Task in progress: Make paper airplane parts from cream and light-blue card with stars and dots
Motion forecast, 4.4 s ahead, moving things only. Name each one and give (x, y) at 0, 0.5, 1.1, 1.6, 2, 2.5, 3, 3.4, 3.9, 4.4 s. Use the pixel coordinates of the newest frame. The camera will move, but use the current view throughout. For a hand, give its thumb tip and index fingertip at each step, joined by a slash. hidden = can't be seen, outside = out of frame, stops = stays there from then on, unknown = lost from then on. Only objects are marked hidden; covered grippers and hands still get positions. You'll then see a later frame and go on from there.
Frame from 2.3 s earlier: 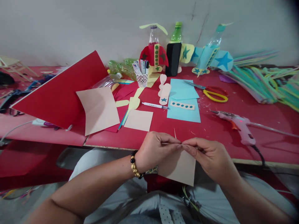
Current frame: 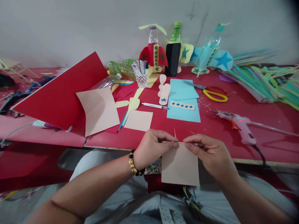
cream card piece: (180, 163) (180, 164) (179, 160) (177, 158) (180, 158) (180, 156) (179, 153) (174, 151) (172, 154) (154, 131)
left hand: (181, 145)/(180, 144) (181, 145)/(180, 141) (182, 146)/(181, 141) (180, 145)/(179, 142) (179, 145)/(178, 141) (178, 143)/(176, 137) (175, 139)/(175, 136) (171, 136)/(173, 136) (175, 139)/(176, 136) (152, 116)/(151, 113)
right hand: (186, 145)/(183, 143) (187, 146)/(185, 145) (187, 146)/(185, 145) (183, 146)/(179, 145) (186, 144)/(182, 144) (187, 141)/(184, 139) (186, 138)/(184, 138) (181, 136)/(179, 137) (181, 139)/(178, 139) (185, 190)/(174, 180)

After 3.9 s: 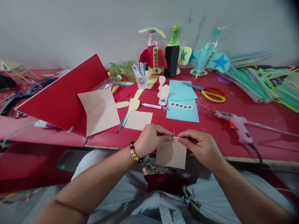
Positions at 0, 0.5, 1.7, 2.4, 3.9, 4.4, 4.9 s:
cream card piece: (171, 152) (154, 131) (171, 156) (174, 154) (174, 150) (174, 151) (176, 152)
left hand: (175, 138)/(175, 136) (152, 116)/(151, 113) (175, 138)/(178, 139) (172, 136)/(172, 138) (175, 137)/(173, 134) (174, 137)/(173, 135) (175, 139)/(175, 138)
right hand: (180, 138)/(177, 139) (184, 187)/(174, 178) (179, 139)/(178, 139) (184, 137)/(184, 140) (187, 140)/(184, 139) (183, 138)/(182, 134) (180, 138)/(177, 139)

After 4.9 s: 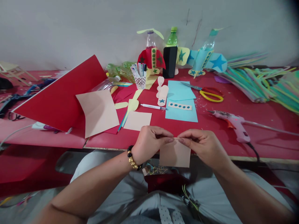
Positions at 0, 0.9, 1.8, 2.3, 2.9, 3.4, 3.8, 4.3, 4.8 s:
left hand: (174, 139)/(174, 138) (173, 136)/(171, 133) (173, 138)/(171, 136) (175, 140)/(170, 136) (173, 140)/(176, 140) (176, 140)/(176, 141) (173, 138)/(173, 139) (171, 134)/(171, 133) (171, 136)/(170, 134)
right hand: (179, 138)/(176, 139) (181, 138)/(178, 136) (182, 139)/(179, 138) (183, 141)/(178, 141) (176, 141)/(174, 142) (177, 141)/(174, 143) (180, 138)/(175, 142) (181, 136)/(178, 133) (182, 138)/(179, 134)

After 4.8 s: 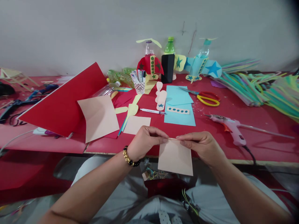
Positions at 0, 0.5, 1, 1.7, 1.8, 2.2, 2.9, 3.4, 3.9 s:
left hand: (170, 140)/(168, 138) (172, 143)/(172, 139) (171, 143)/(171, 143) (173, 144)/(174, 144) (171, 143)/(173, 142) (172, 142)/(173, 141) (171, 144)/(172, 142) (172, 145)/(174, 145) (172, 145)/(174, 147)
right hand: (180, 143)/(177, 138) (177, 145)/(173, 142) (175, 144)/(172, 144) (176, 143)/(174, 147) (176, 142)/(173, 145) (178, 143)/(171, 141) (174, 144)/(170, 144) (175, 143)/(172, 145) (175, 145)/(172, 147)

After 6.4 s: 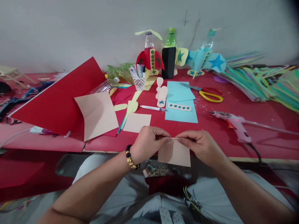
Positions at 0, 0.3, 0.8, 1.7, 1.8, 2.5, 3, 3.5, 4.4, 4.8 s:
cream card piece: (174, 152) (173, 152) (171, 151) (172, 156) (172, 156) (172, 159) (169, 153) stops
left hand: (171, 139)/(173, 140) (173, 140)/(175, 140) (172, 141)/(173, 139) (170, 145)/(172, 146) (169, 144)/(172, 145) (172, 148)/(170, 149) (169, 145)/(172, 145) (166, 144)/(170, 147) (171, 146)/(172, 149) (168, 145)/(171, 147)
right hand: (178, 139)/(172, 138) (177, 141)/(172, 141) (176, 141)/(172, 138) (175, 146)/(170, 146) (174, 144)/(170, 144) (178, 148)/(173, 149) (175, 145)/(171, 147) (176, 147)/(172, 150) stops

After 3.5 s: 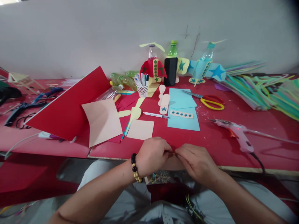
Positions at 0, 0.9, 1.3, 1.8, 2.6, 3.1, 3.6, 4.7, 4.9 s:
cream card piece: (173, 162) (174, 163) (174, 163) (173, 158) (173, 156) (172, 153) (172, 152) stops
left hand: (169, 152)/(173, 155) (174, 154)/(175, 157) (171, 153)/(174, 155) (172, 150)/(175, 152) (169, 149)/(172, 151) stops
right hand: (179, 155)/(175, 158) (178, 155)/(176, 158) (177, 154)/(176, 159) (177, 152)/(174, 154) (176, 149)/(175, 154) (176, 149)/(174, 153) stops

